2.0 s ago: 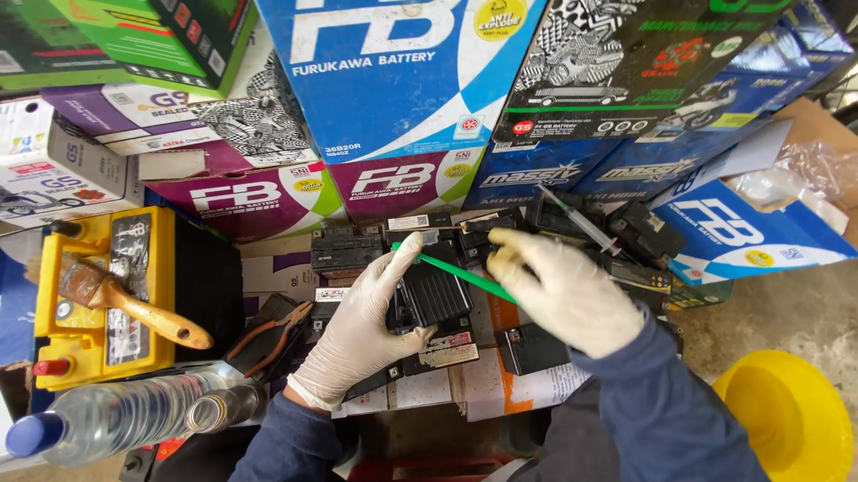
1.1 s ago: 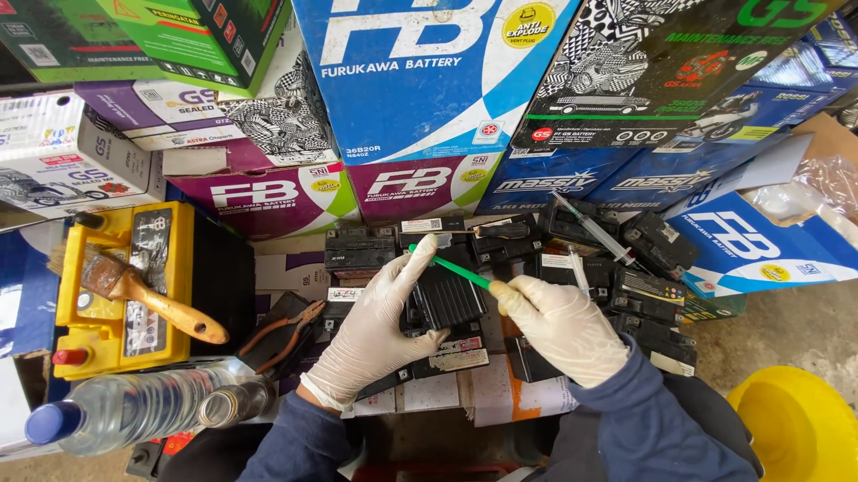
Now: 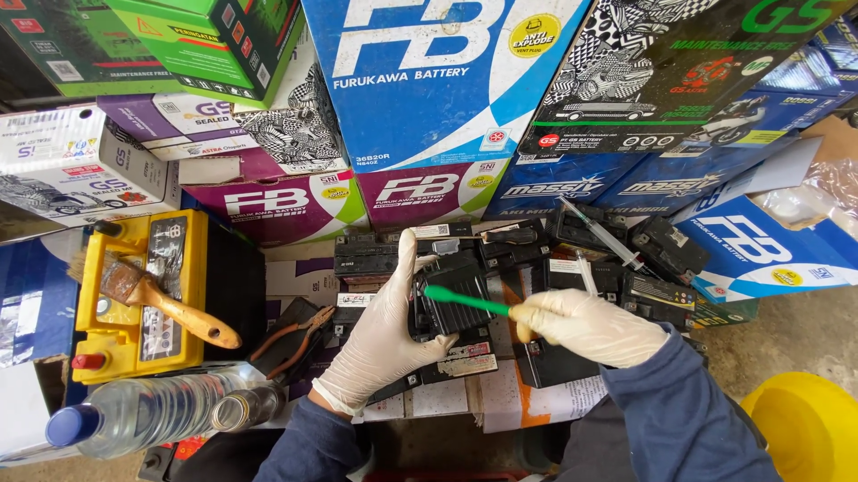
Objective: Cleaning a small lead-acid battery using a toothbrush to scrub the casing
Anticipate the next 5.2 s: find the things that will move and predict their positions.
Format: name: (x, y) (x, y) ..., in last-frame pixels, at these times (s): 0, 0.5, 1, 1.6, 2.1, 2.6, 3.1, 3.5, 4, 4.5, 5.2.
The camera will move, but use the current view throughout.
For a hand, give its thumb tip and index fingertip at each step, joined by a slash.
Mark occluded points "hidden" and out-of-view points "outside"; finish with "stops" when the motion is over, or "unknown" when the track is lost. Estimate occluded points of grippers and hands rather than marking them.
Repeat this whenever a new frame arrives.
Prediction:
green toothbrush: (491, 307) (493, 286) (491, 290) (500, 279) (494, 288) (498, 286) (502, 249) (425, 278) (420, 272) (419, 301) (426, 319)
left hand: (450, 347)/(402, 226) (451, 348)/(403, 229) (450, 344)/(403, 224) (449, 346)/(404, 226) (448, 344)/(404, 225) (449, 336)/(405, 229) (448, 321)/(405, 244) (436, 314)/(447, 289) (404, 306)/(428, 291) (404, 338)/(406, 311) (409, 347)/(411, 322)
right hand: (515, 300)/(520, 336) (523, 294)/(518, 316) (518, 301)/(510, 288) (532, 289)/(520, 272) (515, 302)/(510, 273) (526, 296)/(529, 318) (517, 287)/(492, 277) (438, 336)/(432, 308) (524, 276)/(514, 246) (482, 344)/(484, 238) (452, 344)/(455, 249)

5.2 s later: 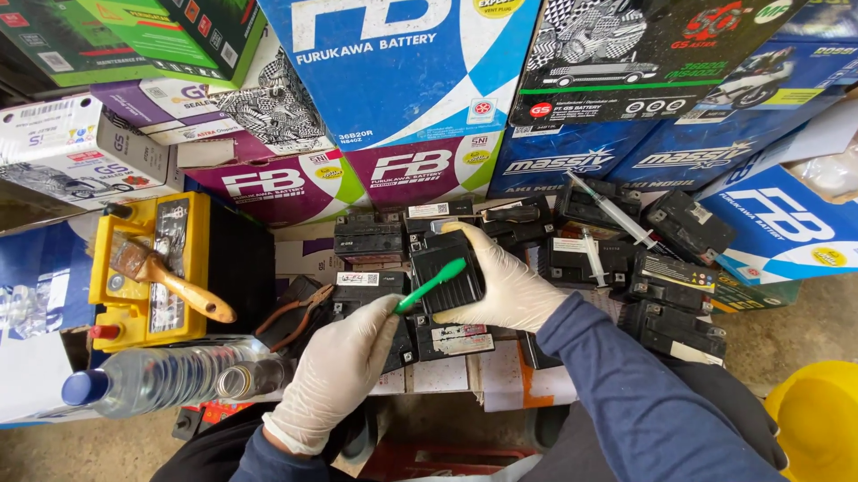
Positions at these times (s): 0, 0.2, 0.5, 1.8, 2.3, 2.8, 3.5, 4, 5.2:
green toothbrush: (413, 299) (399, 282) (393, 281) (390, 279) (389, 281) (406, 311) (403, 299) (391, 288) (402, 297)
left hand: (394, 326)/(399, 301) (385, 316)/(385, 289) (374, 311)/(378, 287) (372, 308)/(372, 280) (369, 305)/(373, 277) (379, 327)/(393, 309) (380, 316)/(391, 291) (372, 310)/(379, 283) (380, 314)/(391, 289)

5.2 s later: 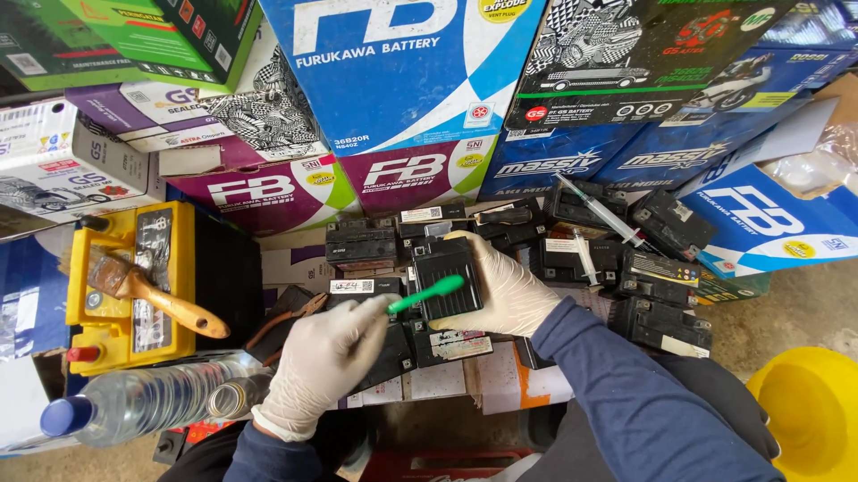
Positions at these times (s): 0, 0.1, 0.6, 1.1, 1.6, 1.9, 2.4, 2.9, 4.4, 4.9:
green toothbrush: (404, 303) (395, 292) (415, 316) (409, 323) (391, 305) (393, 308) (393, 276) (409, 280) (426, 291) (534, 262)
left hand: (381, 321)/(392, 295) (373, 311)/(377, 294) (395, 333)/(406, 309) (385, 333)/(402, 317) (369, 318)/(384, 295) (373, 321)/(388, 297) (373, 299)/(383, 268) (384, 295)/(400, 272) (417, 353)/(406, 298) (474, 373)/(453, 300)
right hand: (438, 329)/(443, 243) (438, 330)/(445, 242) (440, 328)/(442, 240) (436, 331)/(443, 241) (440, 328)/(444, 245) (440, 329)/(443, 243) (438, 331)/(444, 244) (449, 328)/(452, 244) (493, 328)/(510, 275) (535, 286)/(515, 259)

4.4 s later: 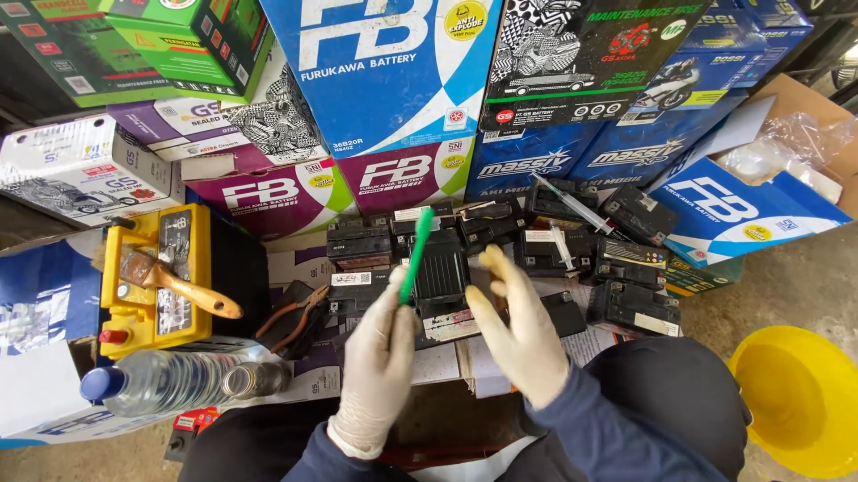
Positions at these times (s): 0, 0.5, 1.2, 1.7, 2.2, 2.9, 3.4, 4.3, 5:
green toothbrush: (414, 264) (508, 241) (469, 258) (467, 274) (470, 293) (447, 272) (446, 277) (474, 312) (481, 321)
left hand: (408, 317)/(398, 270) (458, 333)/(437, 268) (443, 303)/(414, 222) stops
right hand: (474, 295)/(488, 251) (510, 259)/(493, 239) (477, 276)/(473, 245) (474, 295)/(468, 259) (477, 322)/(475, 284) (456, 299)/(452, 261) (453, 302)/(450, 264) (483, 332)/(479, 299) (488, 335)/(484, 309)

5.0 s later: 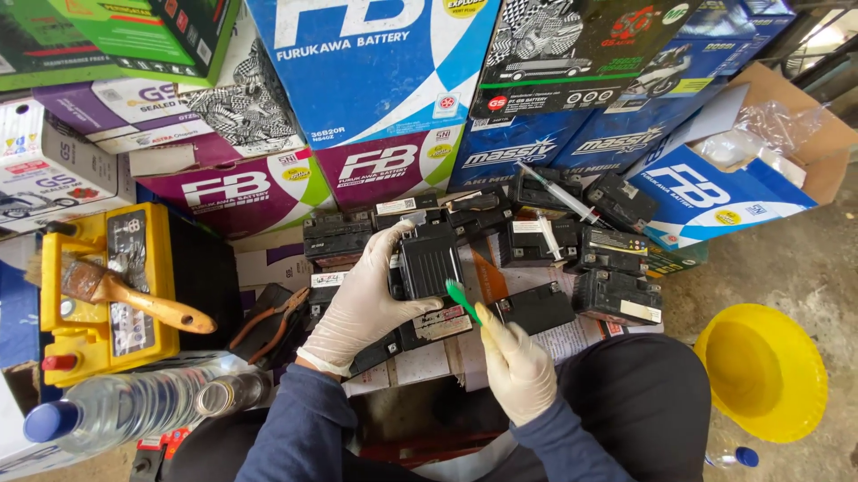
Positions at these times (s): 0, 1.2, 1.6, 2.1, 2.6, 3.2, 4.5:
green toothbrush: (479, 320) (467, 246) (465, 232) (479, 306) (488, 306) (492, 294) (480, 282)
left hand: (441, 304)/(413, 222) (444, 268)/(406, 208) (447, 311)/(408, 203) (441, 285)/(415, 210) (440, 307)/(413, 208) (440, 310)/(410, 206) (445, 294)/(404, 199)
right hand: (486, 333)/(482, 308) (459, 260)/(465, 234) (460, 247)/(462, 223) (486, 320)/(484, 313) (491, 318)/(491, 310) (497, 305)/(494, 300) (497, 307)/(485, 276)

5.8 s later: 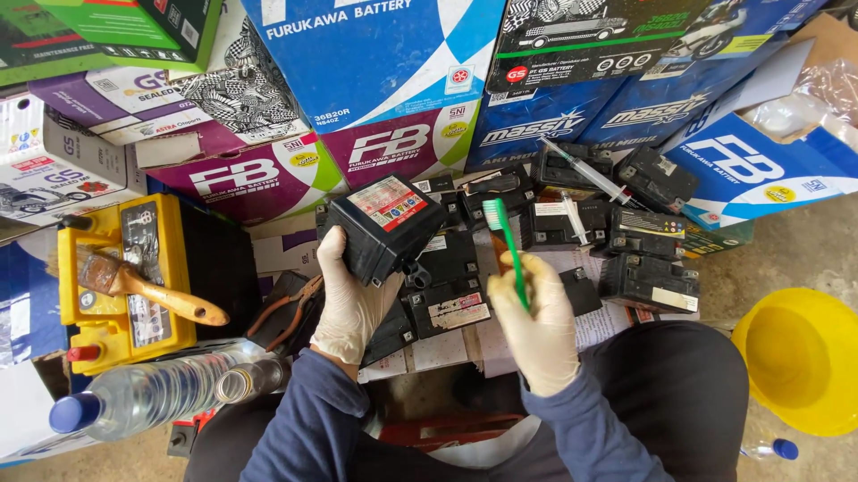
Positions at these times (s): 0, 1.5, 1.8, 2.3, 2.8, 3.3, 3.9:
green toothbrush: (513, 257) (418, 250) (416, 254) (465, 258) (474, 271) (503, 276) (490, 285)
small black battery with ribbed side and red label: (383, 228) (410, 262) (407, 260) (401, 247) (407, 248) (431, 240) (426, 247)
left hand: (341, 222)/(369, 210) (387, 231)/(412, 227) (379, 231)/(414, 227) (372, 232)/(395, 224) (408, 252)/(377, 205) (461, 276)/(414, 204) (461, 294)/(374, 187)
right hand: (493, 282)/(503, 259) (406, 319)/(418, 226) (399, 311)/(415, 234) (477, 279)/(473, 251) (483, 296)/(481, 264) (514, 296)/(507, 269) (505, 312)/(495, 286)

